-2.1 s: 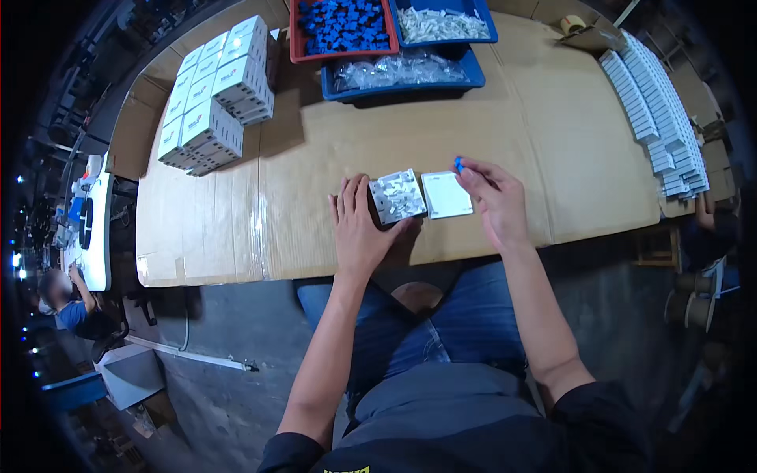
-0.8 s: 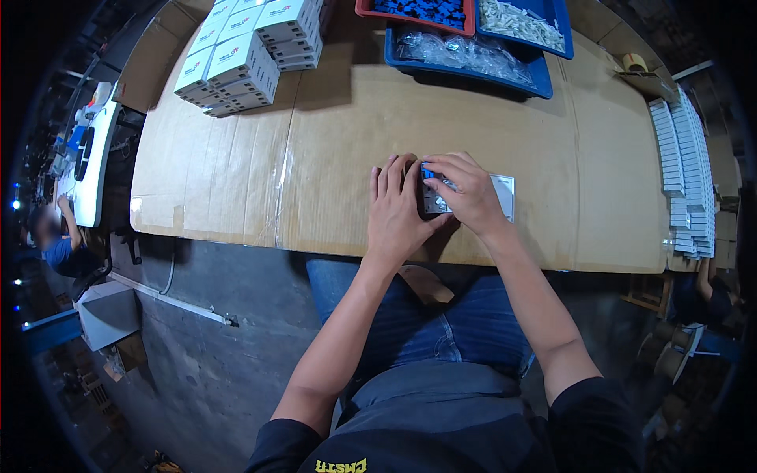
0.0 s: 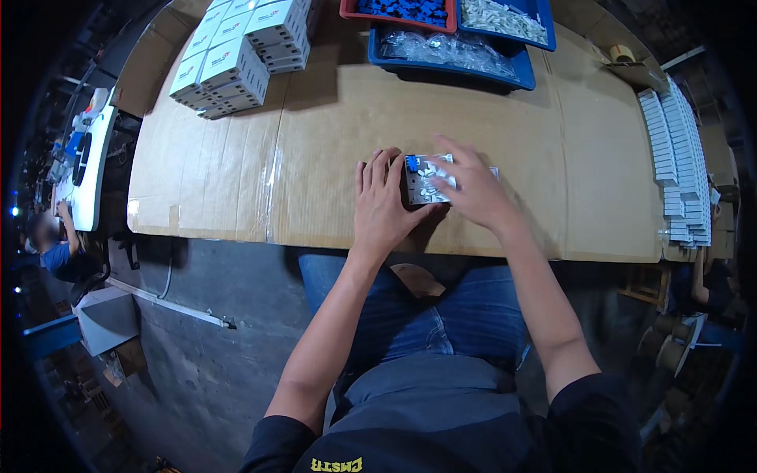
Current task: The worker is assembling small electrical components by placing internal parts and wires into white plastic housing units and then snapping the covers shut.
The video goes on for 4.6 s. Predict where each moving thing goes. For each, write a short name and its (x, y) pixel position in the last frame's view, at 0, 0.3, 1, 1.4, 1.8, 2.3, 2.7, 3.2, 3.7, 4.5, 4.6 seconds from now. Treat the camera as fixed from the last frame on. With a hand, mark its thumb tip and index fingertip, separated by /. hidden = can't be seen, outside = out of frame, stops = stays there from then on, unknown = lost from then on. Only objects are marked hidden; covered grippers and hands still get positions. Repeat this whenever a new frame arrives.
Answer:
small blue connector: (412, 163) (412, 163) (406, 164) (445, 192) (456, 212) (462, 243) (454, 250) (462, 246) (469, 239) stops
white plastic housing base: (429, 179) (429, 179) (420, 192) (422, 212) (431, 218) (442, 235) (434, 236) (444, 235) stops
white square cover with logo: (483, 183) (483, 183) (520, 198) (528, 213) (533, 222) (520, 204) (537, 192) (528, 196) (479, 207) (459, 215) (456, 214)
left hand: (429, 203)/(403, 156) (431, 202)/(400, 154) (416, 219)/(402, 167) (371, 206)/(420, 167) (370, 198)/(420, 178) (390, 198)/(447, 190) (391, 198)/(453, 195) (403, 202)/(460, 203) (410, 203)/(464, 205) stops
right hand: (436, 181)/(431, 161) (494, 213)/(490, 181) (536, 192)/(526, 196) (542, 205)/(536, 182) (541, 273)/(522, 176) (555, 203)/(499, 204) (548, 203)/(522, 181) (569, 181)/(518, 155) (488, 197)/(451, 166) (451, 215)/(430, 196) (449, 219)/(427, 203)

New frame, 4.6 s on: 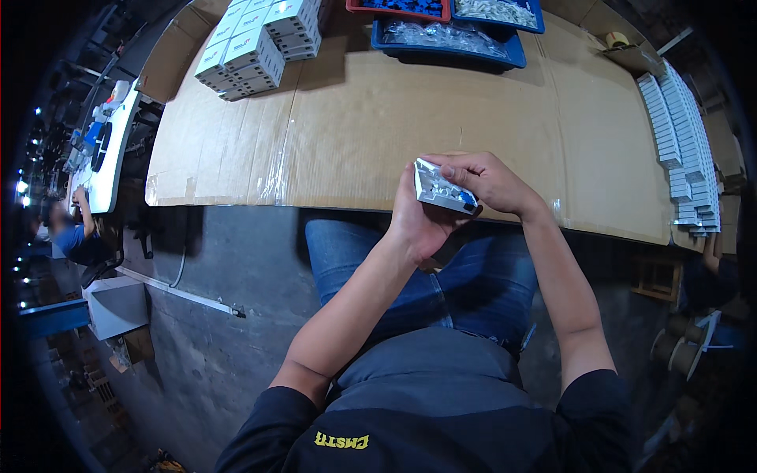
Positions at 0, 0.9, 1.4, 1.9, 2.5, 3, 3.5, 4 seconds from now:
small blue connector: (468, 199) (471, 206) (476, 212) (481, 210) hidden hidden hidden hidden
white plastic housing base: (445, 188) (451, 193) (457, 199) (459, 195) (436, 191) (460, 187) (460, 162) (460, 164)
white square cover with logo: (450, 167) (453, 175) (458, 180) (461, 179) (446, 188) (461, 195) (463, 174) (459, 178)
left hand: (412, 164)/(456, 164) (429, 168)/(463, 173) (436, 173)/(470, 178) (439, 168)/(472, 175) (423, 157)/(453, 164) (458, 187)/(461, 180) (454, 183)/(448, 163) (447, 183)/(439, 160)
right hand: (442, 170)/(424, 162) (442, 166)/(445, 192) (450, 168)/(457, 199) (454, 169)/(450, 192) (443, 205)/(436, 163) (456, 207)/(454, 188) (480, 186)/(486, 171) (488, 191)/(489, 157)

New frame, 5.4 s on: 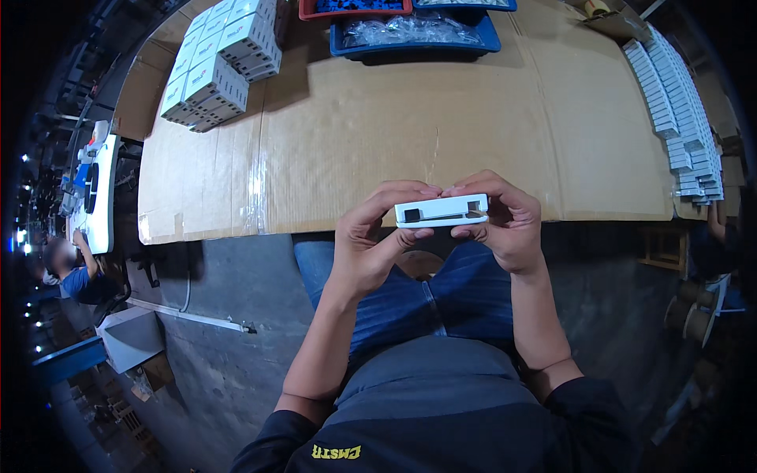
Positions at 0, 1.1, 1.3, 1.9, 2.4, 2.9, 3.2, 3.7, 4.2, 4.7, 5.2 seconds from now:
white plastic housing base: (441, 208) (434, 213) (453, 212) (488, 174) (568, 161) (646, 164) (660, 162) (663, 156) (665, 150) (663, 150) (660, 142)
white square cover with logo: (441, 221) (438, 222) (456, 220) (494, 179) (570, 165) (648, 168) (661, 165) (663, 159) (665, 153) (663, 152) (660, 144)
left hand: (430, 233)/(429, 201) (433, 222)/(440, 199) (424, 207)/(457, 216) (480, 214)/(461, 183) (620, 269)/(607, 301) (729, 281)/(722, 317) (737, 237)/(734, 287) unknown
right hand: (452, 234)/(456, 197) (449, 229)/(452, 197) (469, 226)/(468, 188) (467, 213)/(501, 154) (555, 173)/(574, 148) (640, 164)/(653, 160) (655, 159)/(664, 162) (657, 149)/(665, 157) (656, 139)/(668, 154) (654, 140)/(668, 150) (649, 139)/(657, 142)

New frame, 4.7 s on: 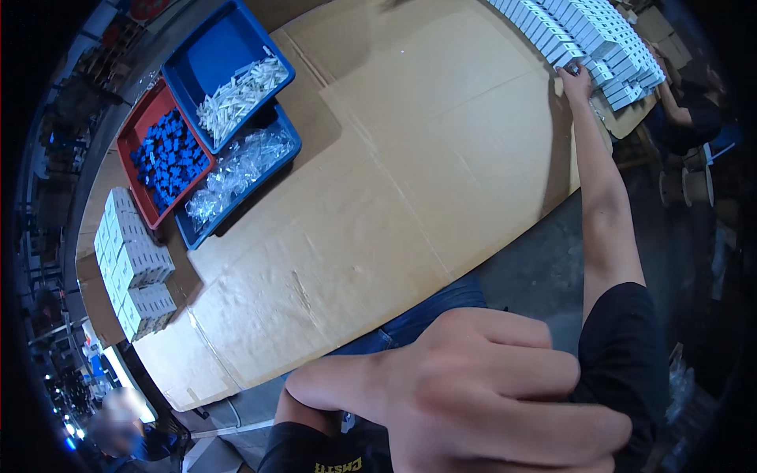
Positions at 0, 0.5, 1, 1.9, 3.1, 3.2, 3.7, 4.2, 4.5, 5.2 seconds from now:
white plastic housing with cover: hidden hidden hidden hidden hidden hidden (118, 161) (89, 225) (153, 345) (304, 379)
left hand: (537, 461)/(547, 426) (371, 470)/(375, 446) (294, 463)/(285, 443) (206, 349)/(197, 337) (220, 346)/(208, 333) (218, 346)/(207, 335) (218, 346)/(204, 333) (214, 344)/(203, 340) (201, 350)/(201, 351) (288, 375)/(314, 346)
right hand: (554, 64)/(576, 63) (548, 67)/(558, 62) (566, 63)/(579, 57) (112, 171)/(117, 166) (134, 183)/(140, 176) (137, 179)/(142, 172) (115, 161)/(109, 162) (89, 202)/(71, 207) (168, 344)/(107, 319) (316, 410)/(277, 381)

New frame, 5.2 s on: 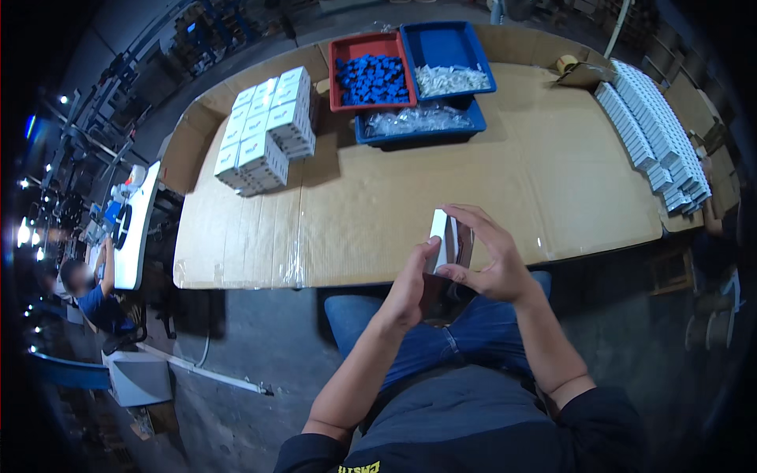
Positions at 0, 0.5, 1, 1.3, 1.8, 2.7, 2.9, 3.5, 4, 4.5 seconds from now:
white plastic housing with cover: (448, 242) (450, 244) (438, 236) (432, 237) (420, 231) (422, 236) (429, 240) (412, 251) (411, 260) (410, 264)
left hand: (429, 237)/(452, 238) (438, 231)/(460, 242) (429, 227)/(447, 239) (424, 231)/(444, 240) (418, 232)/(411, 213) (433, 252)/(406, 213) (446, 267)/(424, 222) (409, 277)/(399, 224) (403, 285)/(400, 232) (403, 289)/(402, 233)
right hand: (445, 273)/(448, 212) (446, 264)/(452, 215) (447, 254)/(438, 212) (443, 255)/(431, 214) (429, 250)/(430, 220) (442, 250)/(431, 226) (443, 238)/(425, 234) (406, 264)/(414, 233) (414, 269)/(411, 236) (423, 268)/(411, 238)

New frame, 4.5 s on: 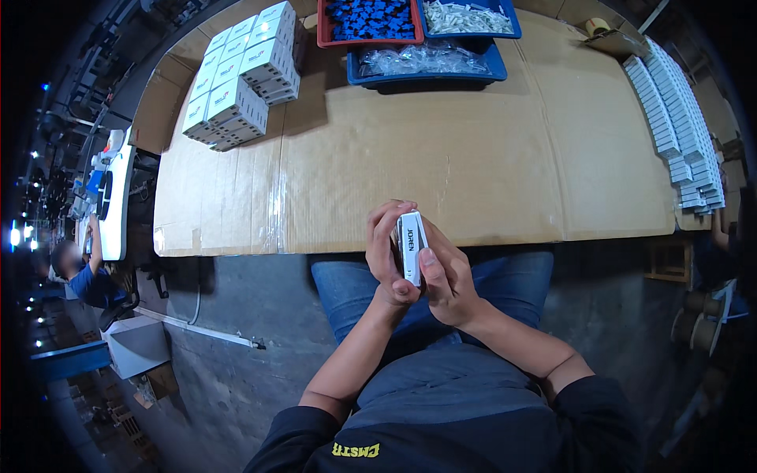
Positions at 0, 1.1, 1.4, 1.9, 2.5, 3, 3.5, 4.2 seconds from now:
white plastic housing with cover: (410, 247) (439, 229) (443, 230) (440, 230) (412, 209) (414, 207) (412, 208) (434, 210)
left hand: (401, 287)/(401, 205) (412, 215)/(451, 210) (411, 215)/(452, 214) (413, 215)/(453, 213) (398, 203)/(410, 189) (410, 201)/(428, 203) (411, 207)/(425, 204) (447, 246)/(412, 181)
right hand: (426, 254)/(412, 211) (434, 272)/(437, 200) (440, 268)/(445, 201) (441, 271)/(442, 203) (442, 239)/(435, 196) (436, 231)/(432, 204) (436, 227)/(431, 204) (446, 210)/(432, 200)

